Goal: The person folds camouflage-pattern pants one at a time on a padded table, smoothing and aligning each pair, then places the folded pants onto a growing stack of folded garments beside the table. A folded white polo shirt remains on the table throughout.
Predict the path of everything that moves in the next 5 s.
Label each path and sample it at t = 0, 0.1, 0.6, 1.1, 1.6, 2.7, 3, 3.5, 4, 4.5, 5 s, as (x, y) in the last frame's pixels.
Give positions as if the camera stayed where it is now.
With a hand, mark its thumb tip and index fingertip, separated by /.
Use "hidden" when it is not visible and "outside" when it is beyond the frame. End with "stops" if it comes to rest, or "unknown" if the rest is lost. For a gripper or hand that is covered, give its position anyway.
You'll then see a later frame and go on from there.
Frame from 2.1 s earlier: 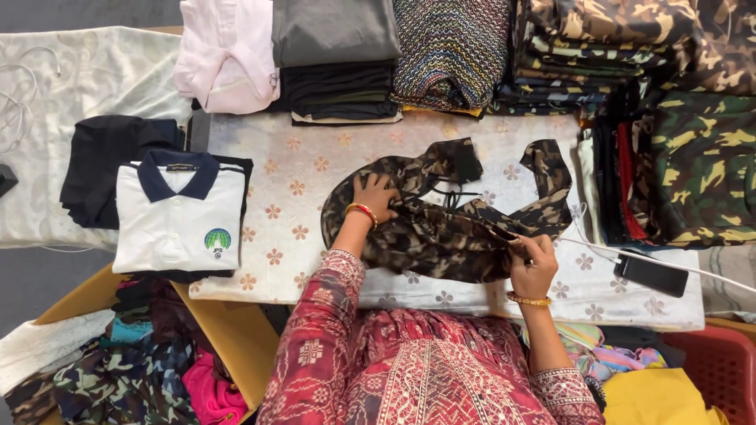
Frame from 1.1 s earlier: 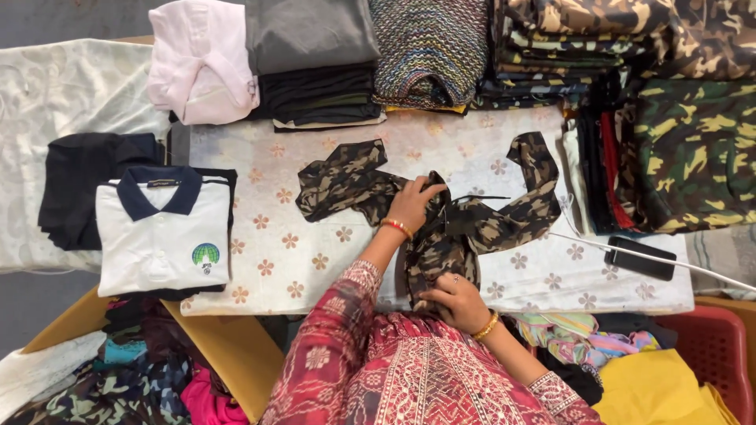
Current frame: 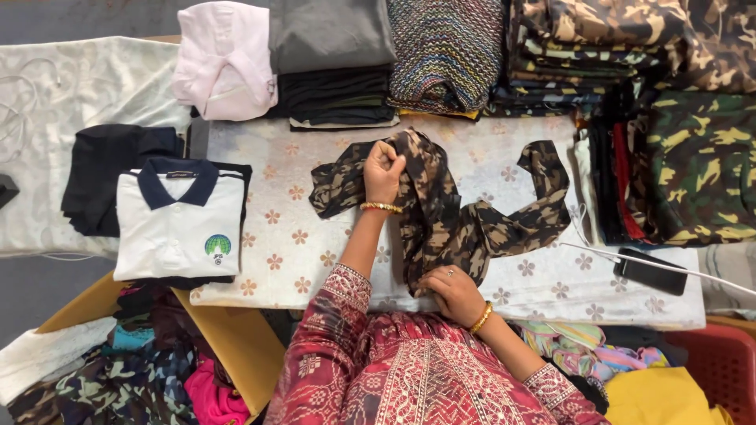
brown camouflage pants: (437, 218) (436, 218) (428, 219) (428, 220) (414, 217) (421, 214) (425, 215) (428, 216) (427, 216) (426, 220) (414, 228)
left hand: (404, 155)/(393, 159) (405, 165)/(394, 168) (375, 193)/(362, 195) (397, 208)/(390, 196) (385, 195)/(379, 178) (380, 229)/(391, 220) (393, 223)/(391, 215) (392, 228)/(398, 226) (401, 231)/(405, 231) (381, 228)/(385, 228) (406, 267)/(401, 250)
right hand: (436, 292)/(424, 285) (436, 288)/(422, 281) (419, 304)/(409, 302) (425, 282)/(419, 278) (410, 303)/(396, 294) (441, 246)/(440, 240) (441, 251)/(439, 245) (440, 258)/(436, 252) (443, 256)/(439, 252) (447, 247)/(448, 238) (408, 282)/(408, 241)

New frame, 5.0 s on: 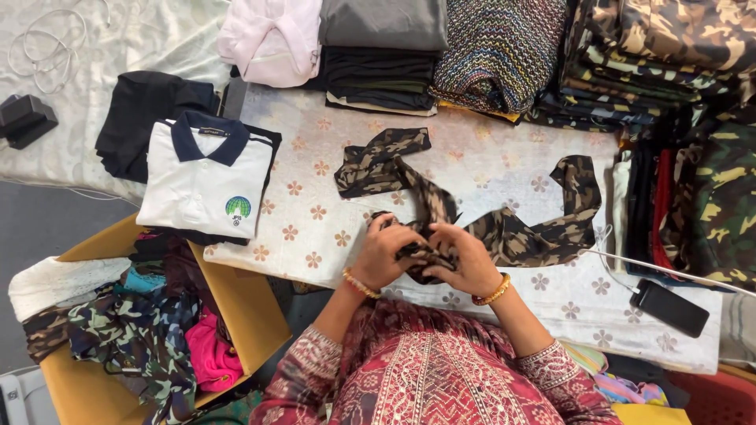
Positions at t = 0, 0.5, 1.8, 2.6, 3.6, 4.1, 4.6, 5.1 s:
brown camouflage pants: (439, 222) (405, 218) (413, 197) (391, 181) (387, 185) (372, 170) (363, 180) (358, 191)
left hand: (425, 259)/(423, 242) (298, 205)/(285, 196) (269, 219)/(246, 232) (227, 189)/(227, 195) (216, 184)/(220, 192) (215, 155)/(213, 152) (189, 177)/(180, 177) (196, 201)/(195, 202)
right hand: (425, 274)/(431, 234) (461, 258)/(456, 246) (492, 215)/(492, 209) (521, 210)/(521, 200) (492, 232)/(489, 213) (551, 188)/(555, 185) (502, 227)/(501, 222) (518, 218)/(522, 221)

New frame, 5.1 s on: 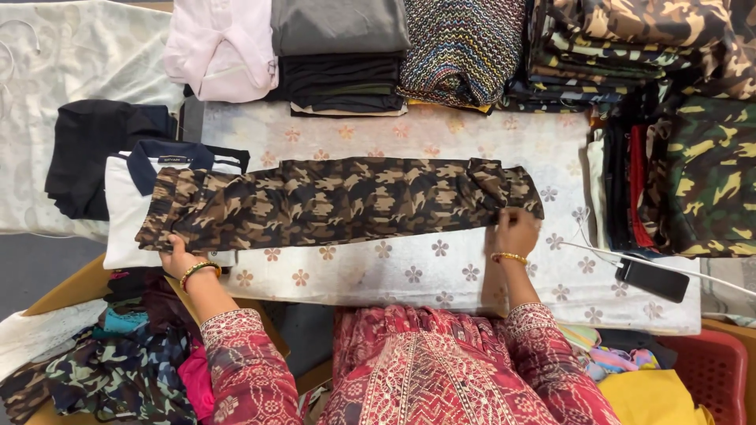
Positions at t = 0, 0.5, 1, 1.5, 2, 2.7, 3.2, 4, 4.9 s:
brown camouflage pants: (340, 202) (341, 202) (343, 201) (454, 176) (477, 201) (396, 200) (385, 197) (382, 197) (405, 192)
left hand: (172, 233)/(170, 233) (172, 234)/(169, 233) (173, 234)/(169, 233) (230, 206)/(219, 202) (328, 226)/(314, 205) (368, 201)/(375, 197) (338, 216)/(321, 186) (335, 218)/(324, 211) (346, 220)/(346, 213)
right hand: (503, 210)/(508, 212) (510, 190)/(520, 188) (515, 206)/(526, 206) (695, 161)/(727, 166) (689, 192)/(724, 190) (382, 259)/(378, 228) (456, 239)/(469, 212) (459, 236)/(475, 214) (488, 196)/(500, 165)

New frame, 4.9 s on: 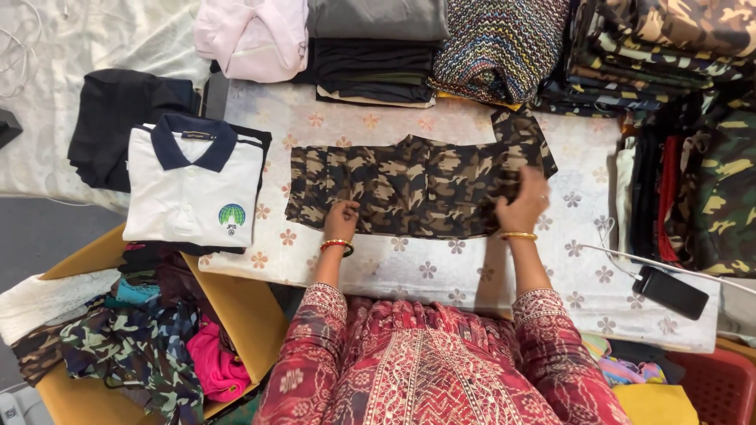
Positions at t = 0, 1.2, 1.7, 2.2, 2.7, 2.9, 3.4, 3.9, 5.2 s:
brown camouflage pants: (419, 189) (413, 191) (404, 192) (399, 187) (404, 188) (411, 186) (433, 186) (435, 185) (422, 195)
left hand: (357, 214)/(357, 206) (365, 206)/(368, 198) (353, 193)/(366, 194) (390, 201)/(374, 193) (406, 174)/(399, 167) (462, 161)/(466, 127) (556, 176)/(579, 168) (548, 168)/(569, 161) (351, 221)/(354, 197)
right hand: (504, 199)/(519, 168) (532, 155)/(548, 143) (379, 236)/(369, 209) (427, 232)/(424, 225) (492, 219)/(506, 208) (488, 223)/(505, 211) (513, 216)/(524, 221) (510, 238)/(521, 242) (518, 237)/(515, 228)

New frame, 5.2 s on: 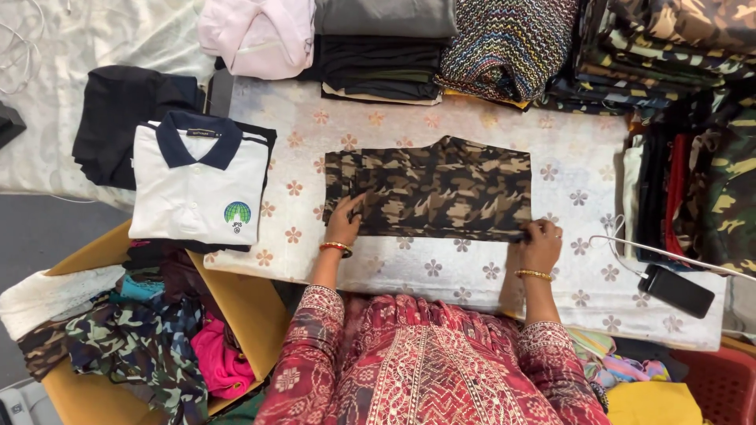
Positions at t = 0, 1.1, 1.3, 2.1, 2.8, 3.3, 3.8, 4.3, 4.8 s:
brown camouflage pants: (430, 191) (427, 194) (428, 193) (461, 195) (458, 197) (457, 197) (458, 196) (417, 193) (408, 193)
left hand: (359, 217)/(362, 193) (344, 201)/(334, 197) (340, 201)/(333, 182) (387, 215)/(381, 193) (410, 224)/(404, 193) (412, 228)/(404, 192) (414, 234)/(402, 189) (395, 224)/(388, 198) (370, 196)/(364, 203)
right hand: (527, 234)/(524, 226) (463, 245)/(462, 230) (460, 246)/(459, 231) (546, 225)/(565, 206) (493, 203)/(517, 177) (490, 198)/(509, 171) (527, 217)/(541, 207) (398, 226)/(400, 199) (375, 236)/(369, 205)

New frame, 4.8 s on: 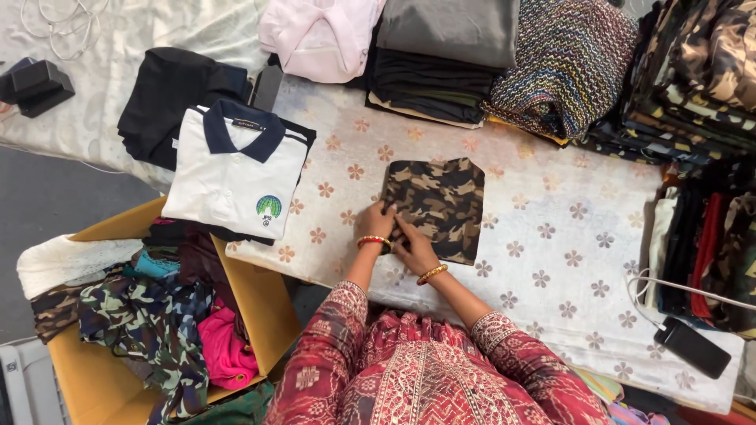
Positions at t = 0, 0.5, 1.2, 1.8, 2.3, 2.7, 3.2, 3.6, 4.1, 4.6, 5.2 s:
brown camouflage pants: (435, 208) (436, 206) (482, 218) (490, 230) (625, 218) outside outside outside outside outside outside
left hand: (397, 206)/(388, 211) (400, 218)/(380, 200) (482, 242)/(484, 212) (450, 235)/(436, 228) (576, 219)/(566, 193) (747, 249)/(753, 213) outside (659, 326)/(664, 314) (619, 302)/(622, 298) (587, 299)/(590, 295) (568, 290)/(572, 287)
right hand: (397, 246)/(396, 214) (401, 261)/(399, 226) (518, 239)/(528, 226) (531, 239)/(542, 232) (671, 251)/(695, 250) outside outside outside outside outside outside

